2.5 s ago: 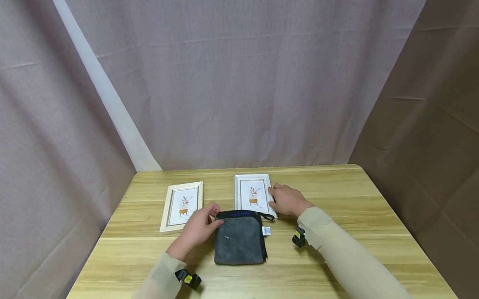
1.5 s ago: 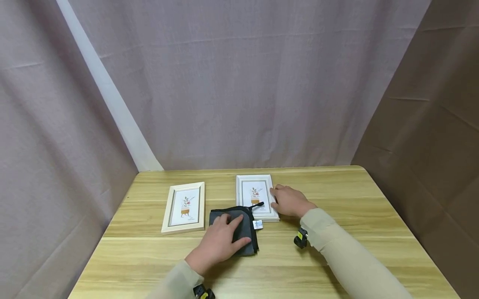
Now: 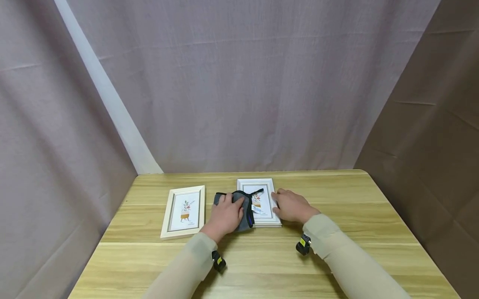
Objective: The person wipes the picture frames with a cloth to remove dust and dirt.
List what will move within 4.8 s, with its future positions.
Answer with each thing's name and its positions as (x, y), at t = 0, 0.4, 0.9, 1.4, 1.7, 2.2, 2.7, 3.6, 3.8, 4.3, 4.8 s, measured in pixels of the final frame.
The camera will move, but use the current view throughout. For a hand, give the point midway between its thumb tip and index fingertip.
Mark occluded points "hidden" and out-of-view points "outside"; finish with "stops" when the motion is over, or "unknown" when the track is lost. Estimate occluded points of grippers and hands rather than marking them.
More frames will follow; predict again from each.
dark gray cloth: (234, 211) (234, 206) (234, 206) (235, 206) (235, 207) (235, 214) (235, 222) (235, 231) stops
left hand: (252, 202) (252, 197) (252, 197) (252, 197) (252, 199) (252, 205) (252, 212) (252, 220) stops

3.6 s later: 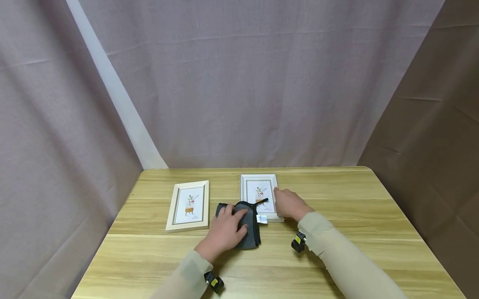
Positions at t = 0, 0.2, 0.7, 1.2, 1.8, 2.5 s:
dark gray cloth: (238, 225) (238, 225) (238, 225) (240, 224) (242, 224) (249, 223)
left hand: (255, 215) (253, 212) (254, 215) (256, 214) (260, 213) (267, 213)

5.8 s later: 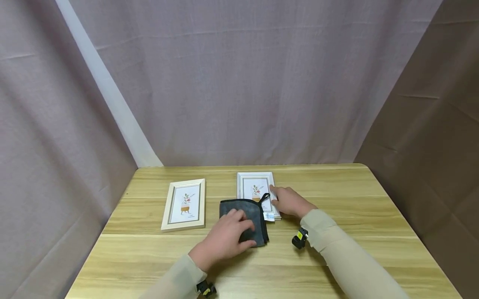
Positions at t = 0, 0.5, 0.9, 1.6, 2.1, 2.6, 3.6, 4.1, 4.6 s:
dark gray cloth: (243, 222) (243, 222) (243, 223) (249, 246) (252, 258) stops
white picture frame: (257, 195) (258, 195) (258, 195) (257, 195) (257, 195) (257, 195) (261, 194) (280, 194) (307, 193)
left hand: (263, 235) (257, 239) (256, 236) (262, 263) (266, 277) (271, 263) (247, 231) stops
right hand: (278, 192) (278, 192) (278, 192) (278, 192) (279, 192) (280, 191) (287, 193) (305, 191) (334, 193)

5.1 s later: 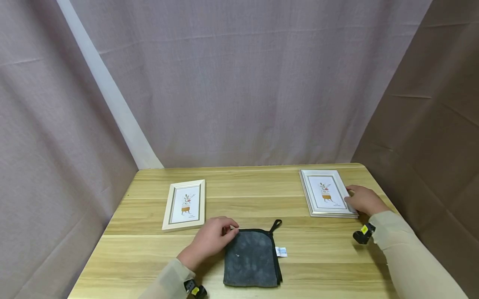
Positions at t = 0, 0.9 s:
left hand: (246, 228) (186, 220)
right hand: (355, 193) (345, 181)

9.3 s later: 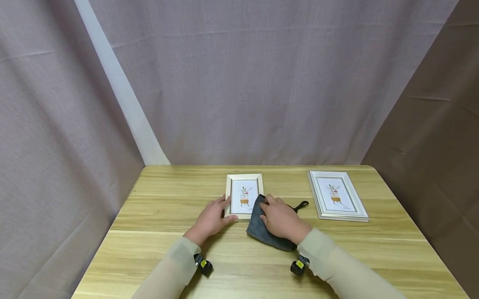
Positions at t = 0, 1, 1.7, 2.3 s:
dark gray cloth: (272, 224) (273, 227) (271, 206) (271, 196)
right hand: (267, 209) (270, 212) (269, 191) (268, 183)

